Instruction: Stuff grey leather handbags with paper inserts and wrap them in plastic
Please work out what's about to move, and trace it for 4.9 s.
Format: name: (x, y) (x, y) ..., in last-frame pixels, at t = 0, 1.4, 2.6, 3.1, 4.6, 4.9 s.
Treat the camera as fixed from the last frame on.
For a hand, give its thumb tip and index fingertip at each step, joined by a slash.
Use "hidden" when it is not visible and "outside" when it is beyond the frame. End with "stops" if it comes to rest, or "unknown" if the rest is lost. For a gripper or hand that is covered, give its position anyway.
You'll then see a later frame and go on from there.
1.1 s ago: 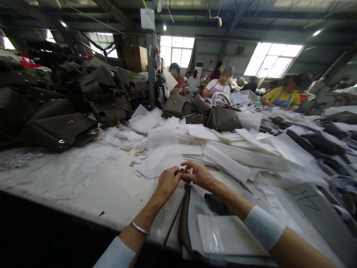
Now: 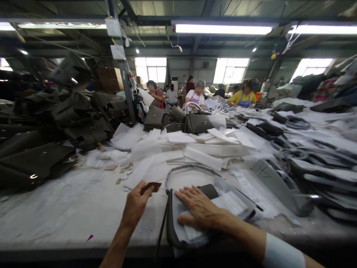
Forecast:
grey handbag in plastic wrap: (206, 214) (210, 215) (211, 209) (211, 212) (213, 202) (215, 203)
small brown cardboard piece: (152, 187) (154, 196) (154, 196) (154, 196) hidden hidden
folded white foam insert: (204, 158) (204, 158) (197, 156) (197, 153) (193, 158) (193, 158)
long white foam insert: (218, 150) (218, 150) (218, 150) (218, 150) (214, 149) (206, 138)
left hand: (155, 187)/(155, 190) (179, 177)/(182, 177) (181, 177)/(181, 177) stops
right hand: (178, 222)/(175, 194) (193, 172)/(190, 171) (206, 164)/(203, 157) (205, 158)/(204, 154) (204, 165)/(194, 149) (207, 140)/(201, 135)

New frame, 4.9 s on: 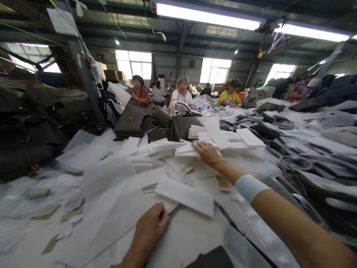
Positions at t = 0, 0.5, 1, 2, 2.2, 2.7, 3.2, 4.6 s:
grey handbag in plastic wrap: (218, 259) (227, 255) (231, 256) hidden hidden hidden hidden (196, 257)
long white foam insert: (198, 150) (200, 162) (197, 165) hidden hidden hidden hidden hidden
right hand: (200, 152)/(191, 145) (208, 159)/(201, 156) (191, 161)/(190, 154) (166, 163)/(168, 157) (169, 173)/(172, 166) (146, 169)/(149, 170) (157, 160)/(156, 158) (147, 131)/(148, 128)

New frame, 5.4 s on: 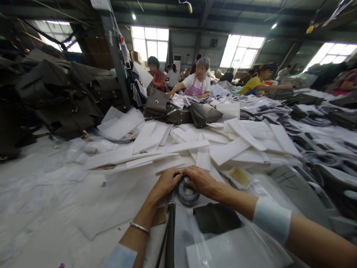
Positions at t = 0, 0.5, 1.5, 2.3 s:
left hand: (182, 175)/(186, 179) (181, 180)/(188, 176) (189, 182)/(188, 178) (187, 182)/(189, 179)
right hand: (189, 181)/(183, 175) (192, 184)/(190, 177) (192, 183)/(187, 174) (210, 142)/(209, 144)

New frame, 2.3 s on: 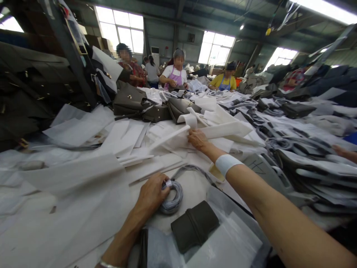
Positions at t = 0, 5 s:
grey handbag in plastic wrap: (198, 240) (189, 221)
coiled grey strap in plastic: (171, 197) (183, 200)
left hand: (167, 186)/(170, 183) (178, 184)/(182, 179)
right hand: (191, 139)/(190, 141) (114, 200)/(110, 186)

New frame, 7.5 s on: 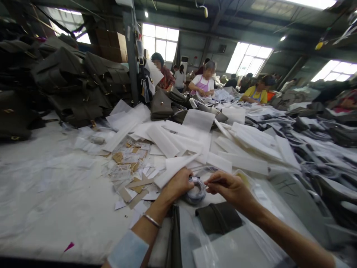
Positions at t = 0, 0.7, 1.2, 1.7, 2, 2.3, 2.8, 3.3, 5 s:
coiled grey strap in plastic: (195, 191) (199, 188) (198, 186) (191, 193) (195, 191) (193, 184) (197, 187) (195, 188) hidden
small white paper strip: (204, 184) (197, 176) (194, 171) (193, 176) (198, 173) (200, 176) (201, 181) (201, 182) hidden
left hand: (192, 183)/(194, 181) (195, 179)/(197, 175) (192, 167)/(191, 176) (198, 173)/(194, 181) (197, 173)/(193, 181) (197, 172)/(198, 178) (203, 185)/(199, 181) (201, 181)/(197, 181) unknown
right hand: (207, 184)/(208, 183) (204, 180)/(200, 183) (202, 178)/(199, 181) (200, 187)/(194, 187) (203, 180)/(197, 184) (200, 180)/(200, 175) (201, 183)/(203, 183) (199, 174)/(198, 177) (340, 217)/(344, 221)

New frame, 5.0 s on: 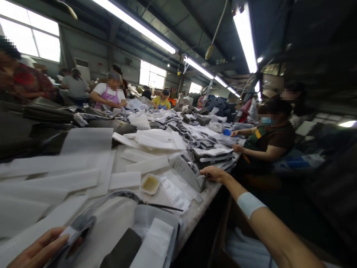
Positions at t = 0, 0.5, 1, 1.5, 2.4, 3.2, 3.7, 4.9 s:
coiled grey strap in plastic: hidden hidden (72, 242) (81, 234) (88, 229) (60, 248) (79, 233) hidden
piece of clear tape: hidden (206, 174) (210, 189) (74, 240) (83, 236) hidden hidden hidden
right hand: (201, 172)/(203, 173) (208, 172)/(210, 174) (207, 189)/(210, 191) (69, 242)/(93, 222) (84, 235)/(105, 229) (78, 233)/(75, 225) outside unknown

